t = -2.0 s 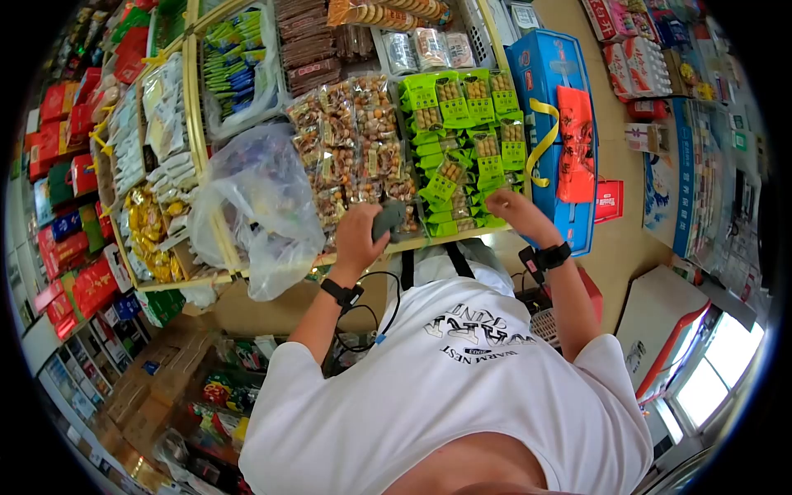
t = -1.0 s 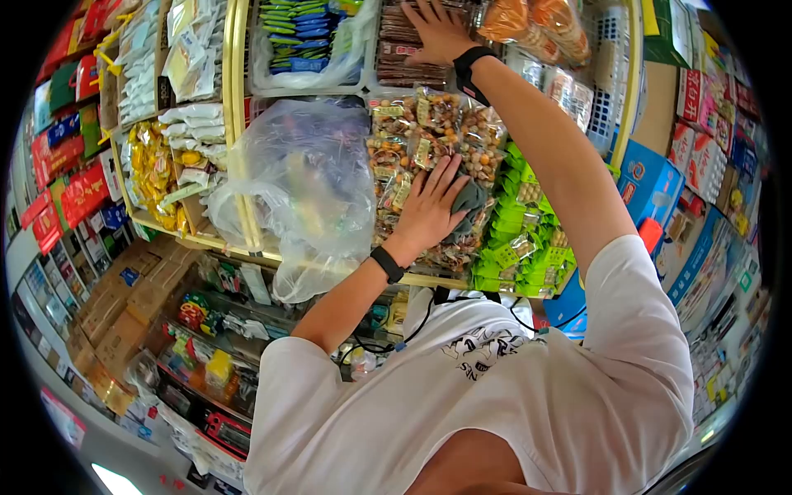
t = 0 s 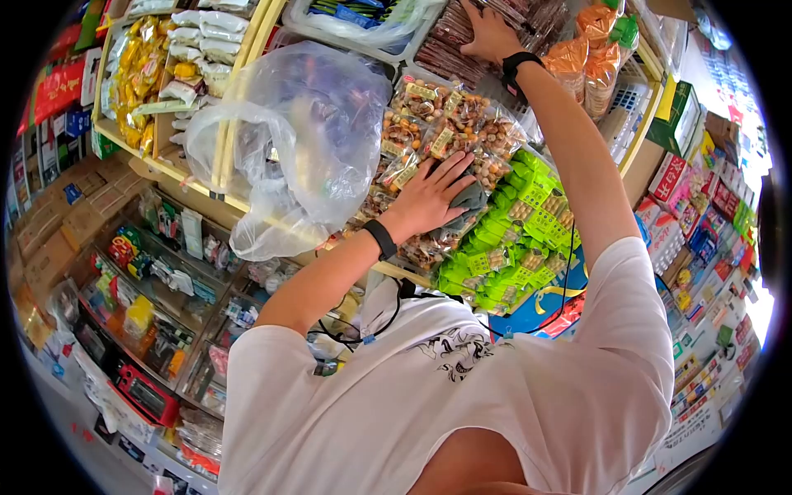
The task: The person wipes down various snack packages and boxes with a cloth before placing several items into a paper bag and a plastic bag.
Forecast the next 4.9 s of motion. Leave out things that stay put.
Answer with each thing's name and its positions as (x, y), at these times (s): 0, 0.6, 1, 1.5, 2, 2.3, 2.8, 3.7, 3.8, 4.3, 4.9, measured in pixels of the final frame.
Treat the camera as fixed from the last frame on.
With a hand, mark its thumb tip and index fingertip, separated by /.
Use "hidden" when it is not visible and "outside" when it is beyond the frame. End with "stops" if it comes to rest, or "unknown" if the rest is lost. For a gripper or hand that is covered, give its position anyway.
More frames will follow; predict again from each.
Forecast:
dark green cloth: (468, 198) (466, 199) (455, 202) (455, 202) (455, 202) (455, 202) (464, 198) (449, 244) (458, 212) (459, 193) (459, 193)
stack of brown snack packs: (468, 40) (513, 132) (479, 343) (523, 387) (547, 344) (539, 347) (544, 389) (526, 389) (526, 357) (492, 359) (484, 373)
single brown snack pack: hidden (463, 71) (437, 148) (445, 209) (437, 180) (432, 172) (437, 183) (450, 212) (450, 212) hidden hidden
left hand: (465, 206)/(472, 172) (462, 207)/(469, 174) (433, 176)/(419, 129) (457, 171)/(481, 154) (443, 188)/(440, 158) (440, 185)/(436, 151) (465, 215)/(475, 191) (462, 268)/(473, 242) (468, 244)/(472, 209) (479, 283)/(489, 246) (478, 290)/(473, 243)
right hand: (463, 50)/outside (536, 104)/(509, 89) (535, 253)/(487, 206) (568, 306)/(520, 237) (569, 284)/(528, 218) (560, 288)/(525, 221) (568, 310)/(530, 258) (556, 300)/(527, 257) (553, 286)/(523, 242) (526, 275)/(496, 250) (527, 270)/(503, 249)

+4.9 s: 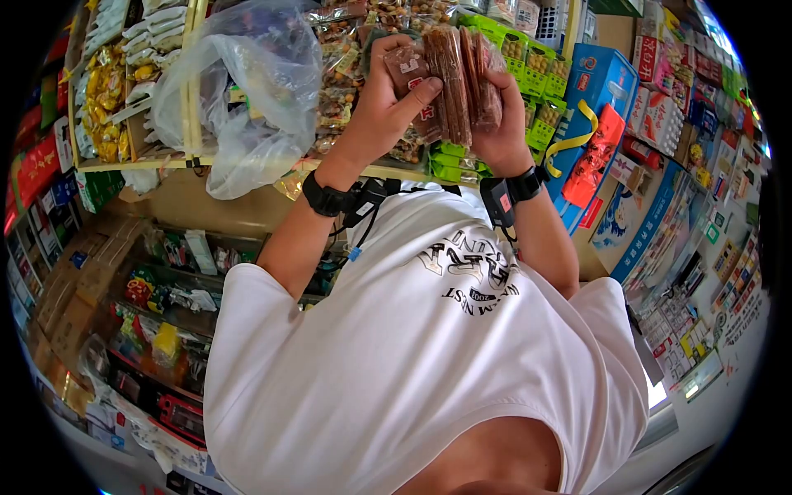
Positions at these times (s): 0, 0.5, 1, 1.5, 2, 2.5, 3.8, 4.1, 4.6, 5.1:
stack of brown snack packs: (453, 84) (455, 95) (448, 109) (445, 123) (444, 135) (443, 127) (440, 103) (434, 105) (456, 101) (479, 70)
left hand: (438, 82)/(411, 39) (444, 87)/(418, 51) (436, 102)/(414, 67) (433, 117)/(410, 76) (406, 124)/(391, 77) (392, 113)/(370, 66) (424, 71)/(399, 27) (422, 58)/(394, 10) (425, 53)/(419, 35) outside
right hand: (493, 67)/(456, 54) (468, 94)/(459, 69) (460, 109)/(461, 80) (459, 123)/(465, 89) (465, 141)/(462, 103) (461, 127)/(464, 87) (466, 93)/(444, 74) (456, 95)/(430, 82) (501, 79)/(451, 76) (537, 51)/(468, 28)

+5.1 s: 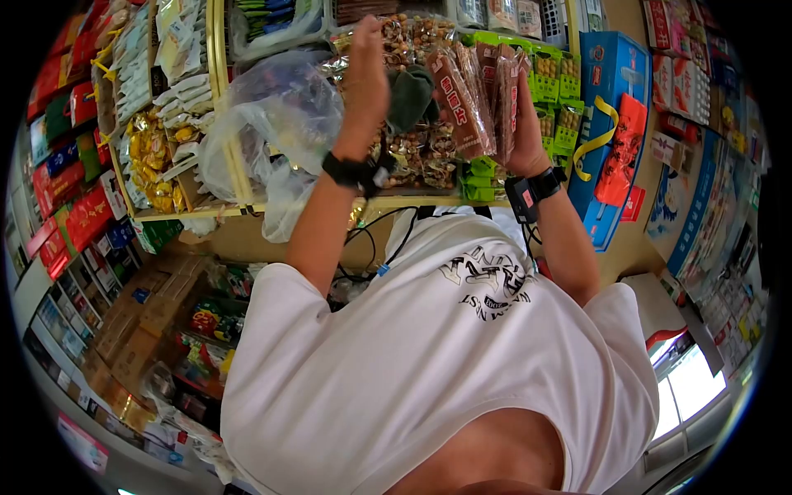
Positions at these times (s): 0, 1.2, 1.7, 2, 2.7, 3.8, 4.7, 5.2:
stack of brown snack packs: (476, 101) (476, 73) (406, 29) outside outside outside hidden hidden
single brown snack pack: hidden (360, 59) (370, 13) outside hidden hidden hidden hidden
left hand: (378, 38)/(376, 15) (358, 73)/(343, 56) (375, 11)/(376, 11) outside (410, 120)/(414, 105) (367, 330)/(363, 321) (241, 340)/(240, 334) (197, 322)/(196, 317)
right hand: (528, 66)/(457, 62) (517, 49)/(473, 44) (418, 2)/(399, 17) outside (494, 117)/(491, 126) (389, 302)/(377, 295) (208, 293)/(206, 289) (153, 283)/(158, 285)

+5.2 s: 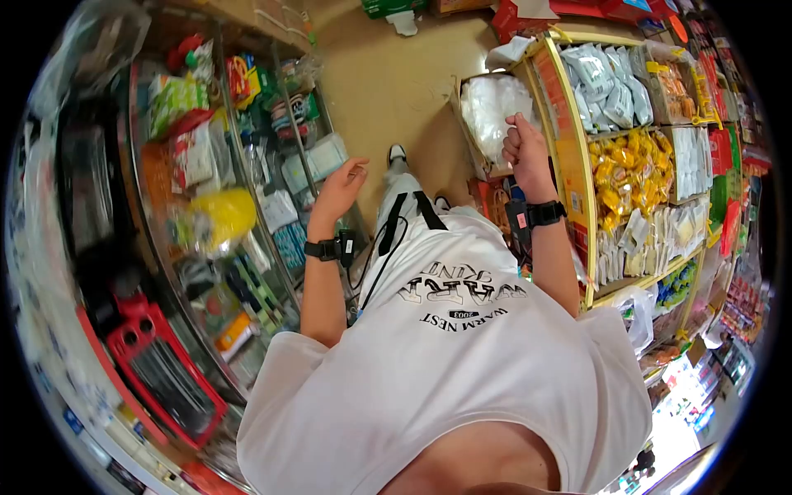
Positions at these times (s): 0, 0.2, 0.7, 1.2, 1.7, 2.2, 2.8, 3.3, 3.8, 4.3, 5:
red paper bag: (522, 15) (522, 15) (522, 15) (522, 15) (522, 15) (526, 16) (494, 3) (429, 51) (409, 167) (443, 248) (489, 343)
left hand: (365, 170)/(366, 157) (345, 95)/(348, 89) outside outside outside (509, 6)/(513, 11) outside (422, 10)/(425, 33) (412, 135)/(402, 166) (385, 279)/(398, 288) (501, 351)/(507, 373)
right hand: (519, 111)/(509, 122) (502, 52)/(499, 69) outside outside outside outside/(553, 1) outside (387, 81)/(395, 86) (374, 153)/(376, 174) (395, 275)/(400, 296) (455, 400)/(460, 401)

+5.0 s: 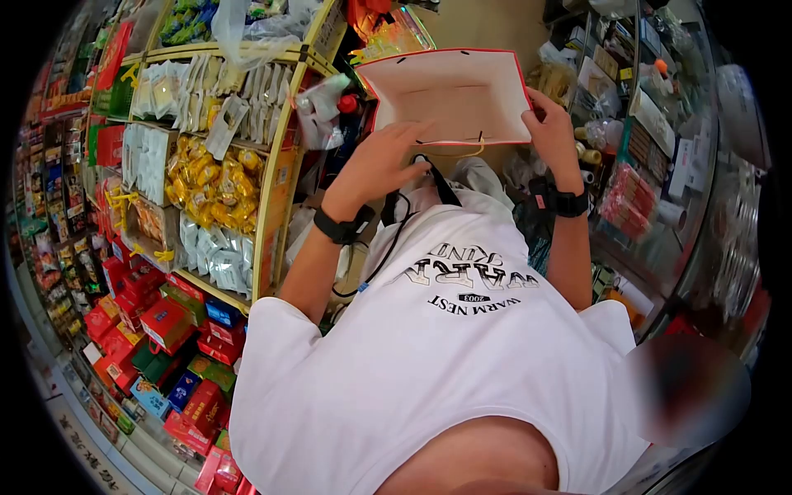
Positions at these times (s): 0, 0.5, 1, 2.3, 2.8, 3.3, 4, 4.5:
red paper bag: (445, 97) (463, 30) outside outside outside stops
left hand: (423, 165)/(434, 118) (415, 45)/(407, 52) (412, 8)/(404, 23) (386, 2)/(369, 7) outside outside outside outside
right hand: (527, 108)/(524, 88) (522, 17)/(514, 4) outside outside outside outside outside outside

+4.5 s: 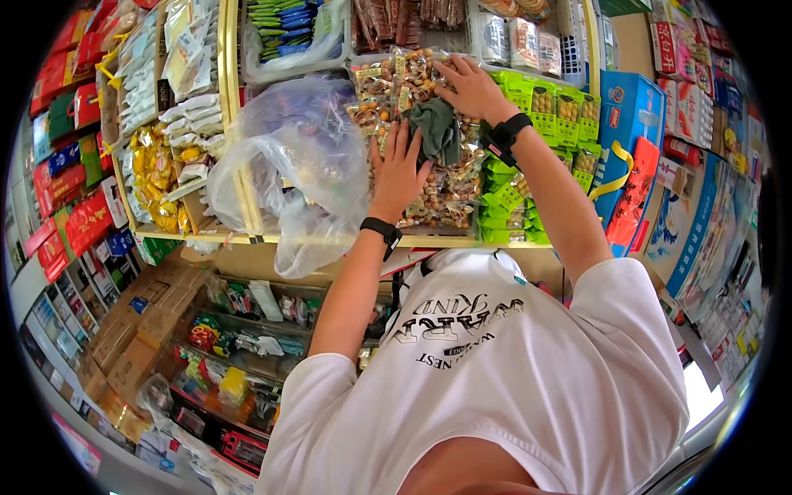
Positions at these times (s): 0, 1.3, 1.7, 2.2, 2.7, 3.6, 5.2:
clear plastic bag of blue and green snacks: (292, 35) (292, 35) (286, 20) (295, 21) (278, 28) (286, 69) (312, 46)
left hand: (430, 158)/(417, 129) (391, 130)/(383, 108) (324, 44)/(307, 39) (268, 5)/(256, 8) outside (298, 145)/(293, 144) (362, 112)/(357, 104)
right hand: (438, 85)/(437, 58) (439, 86)/(432, 59) (439, 83)/(432, 58) (439, 84)/(432, 59) (441, 86)/(431, 61) (437, 80)/(428, 55) outside

